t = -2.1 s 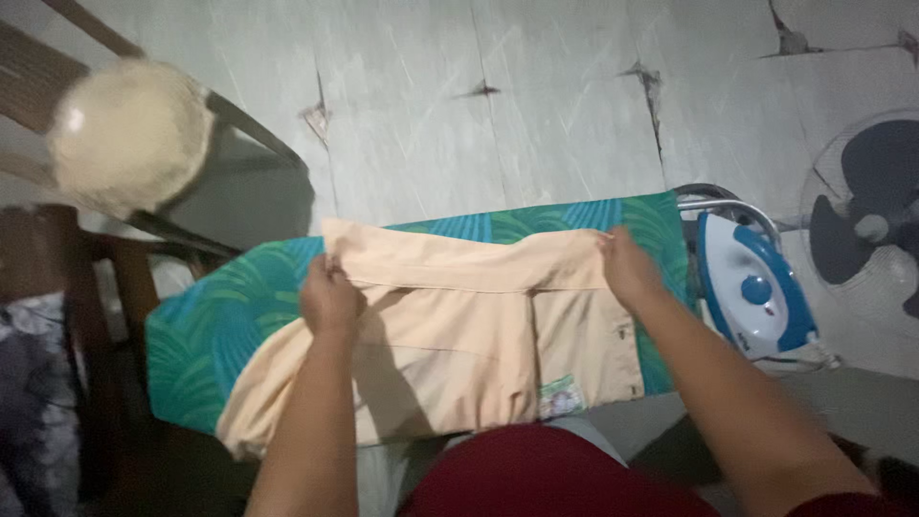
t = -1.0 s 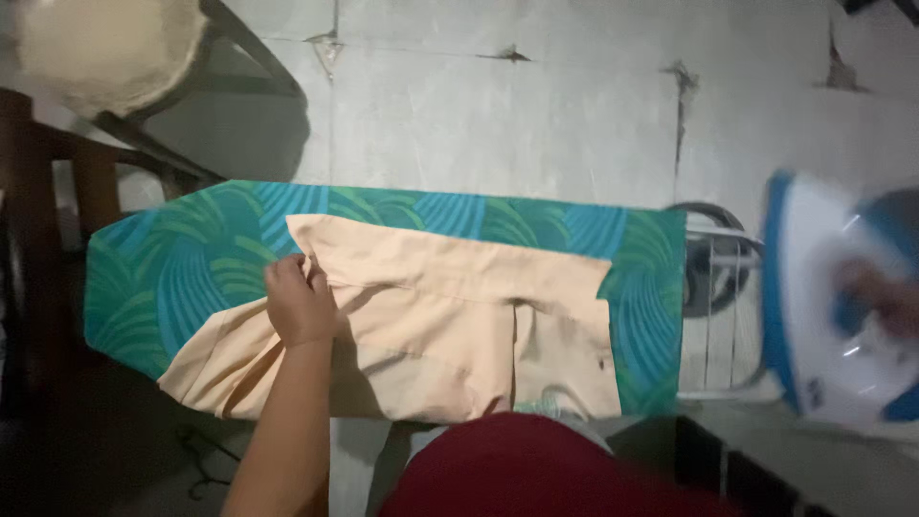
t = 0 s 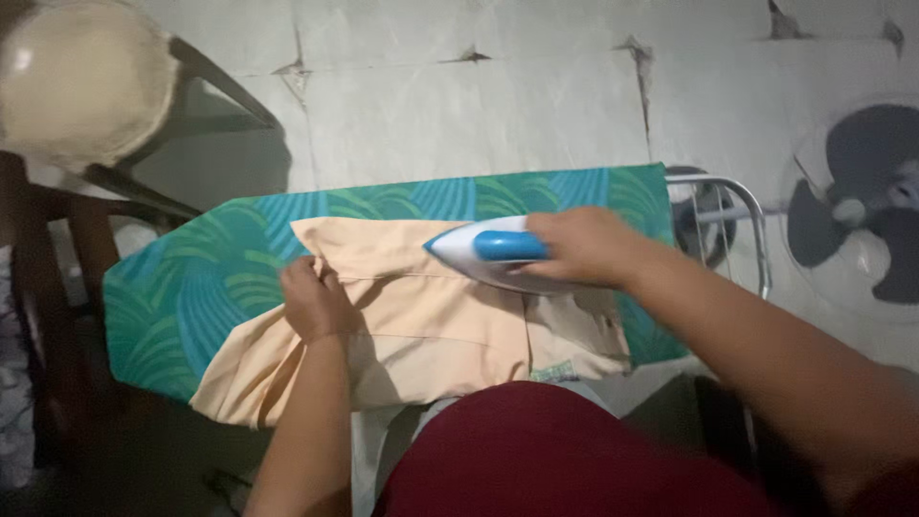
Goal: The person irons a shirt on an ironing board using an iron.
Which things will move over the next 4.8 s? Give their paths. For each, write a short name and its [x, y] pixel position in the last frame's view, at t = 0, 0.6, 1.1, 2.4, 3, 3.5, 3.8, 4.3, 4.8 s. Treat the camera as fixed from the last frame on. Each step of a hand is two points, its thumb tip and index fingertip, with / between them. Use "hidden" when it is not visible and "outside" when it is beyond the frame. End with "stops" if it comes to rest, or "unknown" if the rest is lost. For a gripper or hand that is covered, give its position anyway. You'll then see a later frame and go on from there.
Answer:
peach button-up shirt: [424, 323] [415, 334] [396, 338] [401, 339] [404, 336] [412, 330] [415, 313] [411, 330] [414, 340]
blue and white iron: [510, 254] [435, 252] [365, 241] [344, 242] [351, 236] [362, 245] [478, 220] [578, 279] [531, 280]
left hand: [328, 268]/[312, 260] [319, 265]/[311, 262] [295, 299]/[292, 304] [288, 290]/[290, 296] [288, 290]/[290, 294] [292, 292]/[294, 296] [308, 279]/[303, 299] [284, 246]/[287, 245] [349, 313]/[345, 308]
right hand: [520, 275]/[530, 247] [429, 266]/[438, 244] [353, 250]/[363, 228] [331, 248]/[343, 222] [338, 241]/[351, 216] [355, 255]/[365, 228] [461, 221]/[487, 196] [578, 290]/[600, 275] [537, 294]/[552, 272]

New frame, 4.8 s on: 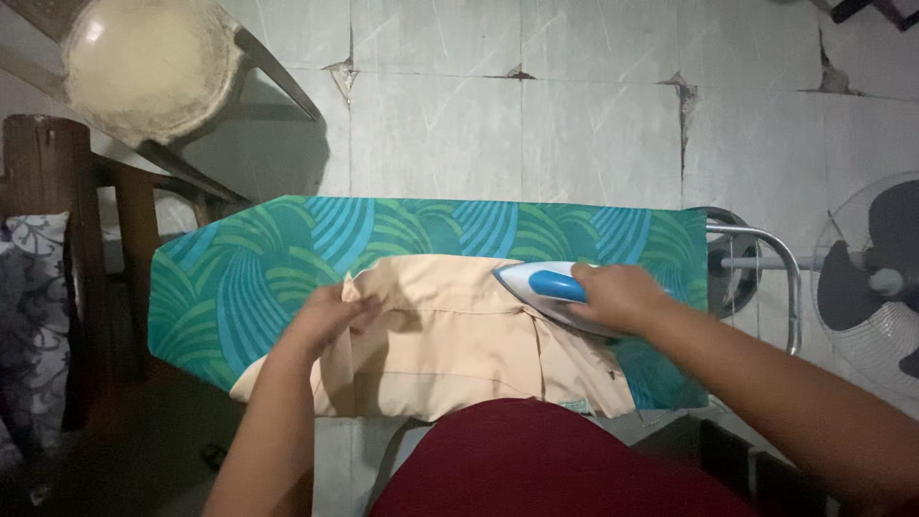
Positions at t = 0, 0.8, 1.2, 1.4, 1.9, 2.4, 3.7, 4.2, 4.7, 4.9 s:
blue and white iron: [563, 294] [533, 300] [525, 306] [510, 300] [545, 309] [530, 308] [557, 311] [511, 298] [557, 314] [576, 324]
left hand: [379, 309]/[373, 303] [360, 278]/[347, 263] [361, 275]/[342, 259] [363, 277]/[344, 256] [359, 278]/[343, 259] [359, 273]/[345, 259] [343, 264]/[339, 267] stops
right hand: [567, 308]/[583, 288] [533, 314]/[546, 294] [516, 324]/[537, 301] [505, 320]/[523, 296] [541, 327]/[561, 308] [529, 325]/[549, 308] [549, 326]/[569, 301] [510, 310]/[524, 293] [549, 330]/[574, 314] [580, 341]/[591, 318]

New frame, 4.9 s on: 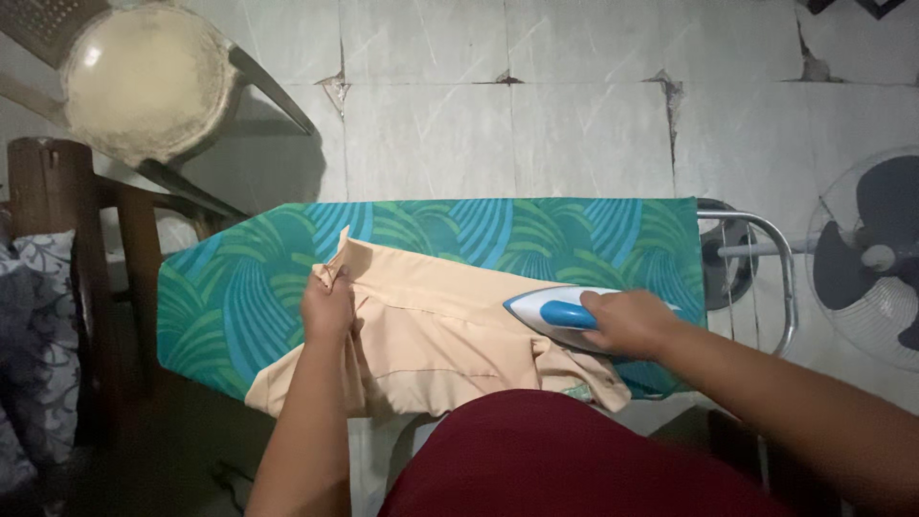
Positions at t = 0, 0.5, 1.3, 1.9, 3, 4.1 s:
peach button-up shirt: [434, 336] [436, 332] [448, 330] [516, 350] outside [463, 339]
blue and white iron: [577, 317] [582, 307] [749, 302] [754, 318] stops
left hand: [344, 273]/[342, 276] [345, 268]/[341, 271] [336, 271]/[336, 272] [503, 349]/[494, 328] outside [174, 274]/[185, 280]
right hand: [582, 334]/[592, 311] [568, 315]/[593, 301] [735, 277]/[778, 265] [506, 282]/[484, 297] [491, 460]/[486, 447] [724, 251]/[730, 231]

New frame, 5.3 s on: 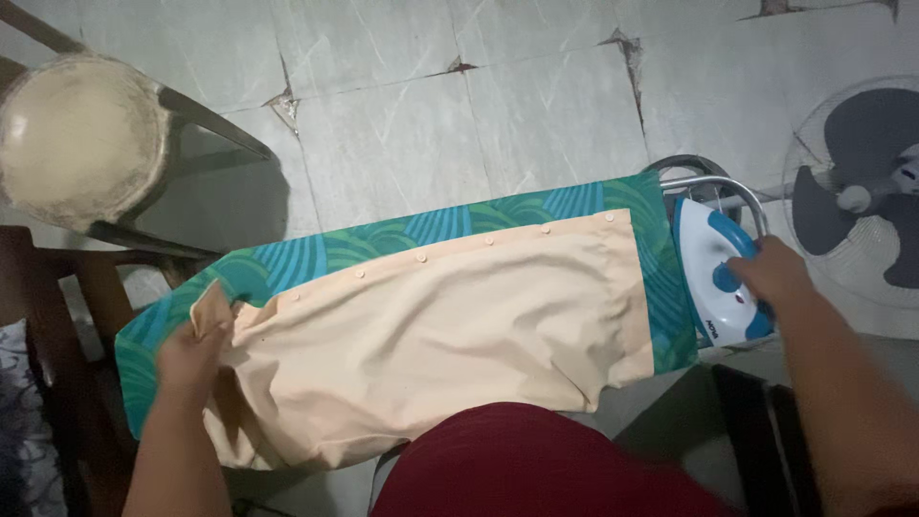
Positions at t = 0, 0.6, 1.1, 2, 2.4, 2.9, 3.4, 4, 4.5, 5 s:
peach button-up shirt: [431, 337] [416, 345] [417, 348] [418, 353] [414, 349] [420, 351] [421, 353] [418, 349] [415, 352] [404, 354]
blue and white iron: [722, 276] [625, 307] [616, 303] [655, 313] [646, 318] [569, 302] [541, 300] [512, 308] [458, 310] [549, 327]
left hand: [228, 327]/[218, 341] [213, 324]/[199, 328] [214, 319]/[198, 327] [217, 324]/[206, 328] [217, 327]/[203, 333] [217, 319]/[200, 329] [220, 321]/[205, 328] [219, 319]/[207, 327] [218, 316]/[208, 320] [207, 357]/[198, 351]
right hand: [732, 267]/[757, 255] [615, 300]/[642, 287] [601, 283]/[627, 270] [649, 295]/[677, 295] [638, 299]/[669, 290] [570, 311]/[587, 283] [533, 287]/[557, 268] [513, 319]/[539, 300] [446, 300]/[471, 278] [546, 337]/[568, 314]

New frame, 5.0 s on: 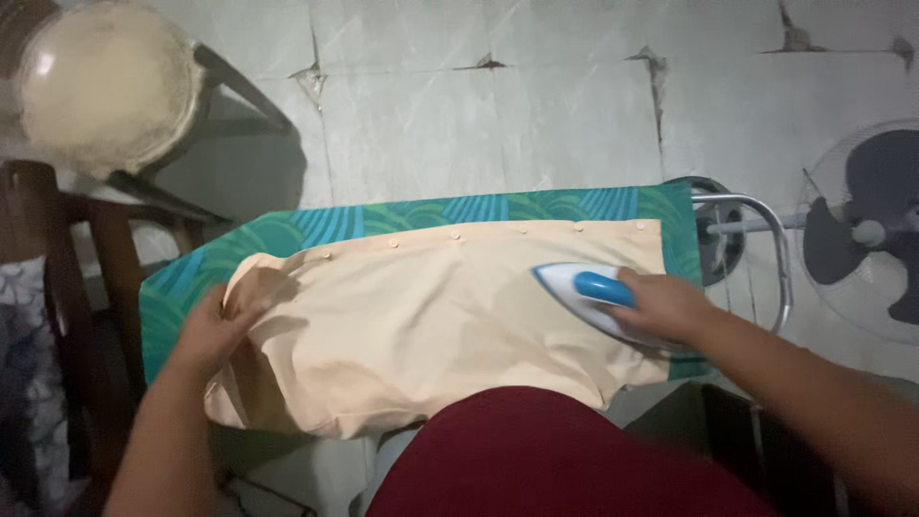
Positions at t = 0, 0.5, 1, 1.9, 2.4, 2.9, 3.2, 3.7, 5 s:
peach button-up shirt: [442, 319] [440, 321] [428, 337] [430, 327] [424, 326] [436, 320] [438, 324] [437, 324] [449, 337]
blue and white iron: [603, 302] [563, 320] [472, 327] [505, 315] [444, 294] [476, 302] [479, 308] [530, 297] [436, 323]
left hand: [258, 294]/[244, 289] [240, 320]/[246, 311] [244, 312]/[242, 309] [224, 291]/[238, 282] [234, 290]/[246, 281] [239, 293]/[247, 291] [247, 295]/[249, 292] [251, 298]/[251, 296] [256, 296]/[250, 295]
right hand: [597, 311]/[616, 294] [576, 337]/[582, 309] [474, 345]/[487, 318] [500, 324]/[521, 297] [425, 286]/[456, 269] [460, 305]/[488, 285] [467, 308]/[494, 293] [514, 281]/[541, 273] [422, 339]/[444, 312]

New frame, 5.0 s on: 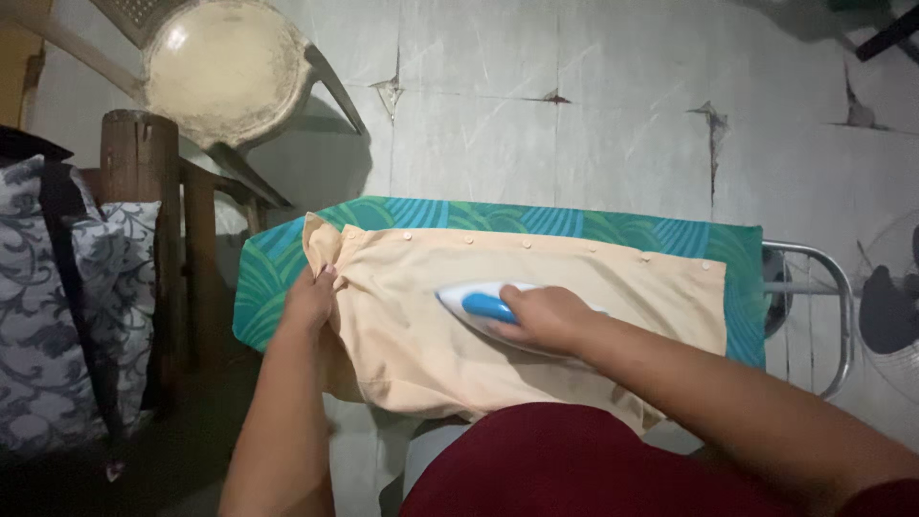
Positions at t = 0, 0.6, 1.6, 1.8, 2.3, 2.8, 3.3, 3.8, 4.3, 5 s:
peach button-up shirt: [500, 337] [524, 299] [497, 324] [483, 324] [523, 311] [517, 307] [517, 304] [542, 305] [543, 305] [520, 303]
blue and white iron: [505, 316] [450, 317] [806, 474] [569, 343] [438, 300] [421, 294] [423, 307] [463, 290] [461, 291] [426, 318]
left hand: [329, 270]/[321, 270] [334, 268]/[336, 263] [339, 274]/[337, 274] [342, 269]/[341, 270] [347, 264]/[336, 264] [346, 266]/[340, 266] [347, 265]/[344, 267] [344, 264]/[345, 268] [345, 264]/[342, 266] [325, 259]/[323, 265]
right hand: [492, 328]/[513, 308] [431, 328]/[451, 305] [790, 445]/[818, 473] [556, 335]/[581, 322] [418, 296]/[448, 287] [401, 285]/[434, 274] [406, 306]/[440, 295] [442, 267]/[476, 267] [441, 271]/[474, 268] [407, 330]/[432, 306]

